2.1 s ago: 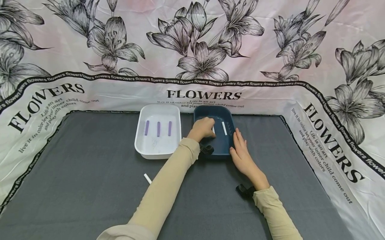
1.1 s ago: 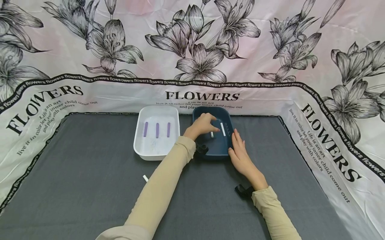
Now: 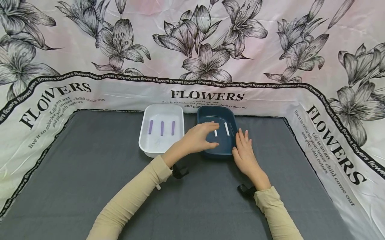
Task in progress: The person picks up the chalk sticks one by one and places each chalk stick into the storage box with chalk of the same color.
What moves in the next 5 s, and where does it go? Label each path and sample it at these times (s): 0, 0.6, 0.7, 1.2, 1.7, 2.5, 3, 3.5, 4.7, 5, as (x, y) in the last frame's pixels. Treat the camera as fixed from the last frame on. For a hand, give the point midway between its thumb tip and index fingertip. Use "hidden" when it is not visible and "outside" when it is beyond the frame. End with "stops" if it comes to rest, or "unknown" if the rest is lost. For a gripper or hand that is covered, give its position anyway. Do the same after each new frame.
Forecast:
white chalk stick: (158, 187) (158, 187) (158, 187) (158, 187) (158, 187) (147, 177) (146, 177) (149, 174) (171, 170) (177, 169)
left hand: (222, 135) (196, 157) (190, 160) (166, 173) (157, 172) (159, 176) (158, 174) (161, 173) (181, 168) (187, 167)

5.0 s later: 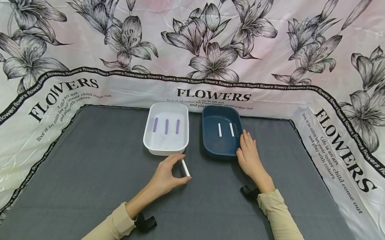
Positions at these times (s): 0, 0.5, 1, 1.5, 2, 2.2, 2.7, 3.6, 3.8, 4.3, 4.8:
white chalk stick: (185, 168) (195, 165) (204, 158) (210, 147) (213, 136) (214, 134) hidden hidden hidden hidden hidden
left hand: (191, 166) (200, 163) (209, 157) (215, 144) (219, 134) (220, 131) (222, 130) (219, 127) (217, 128) (216, 133) (217, 133)

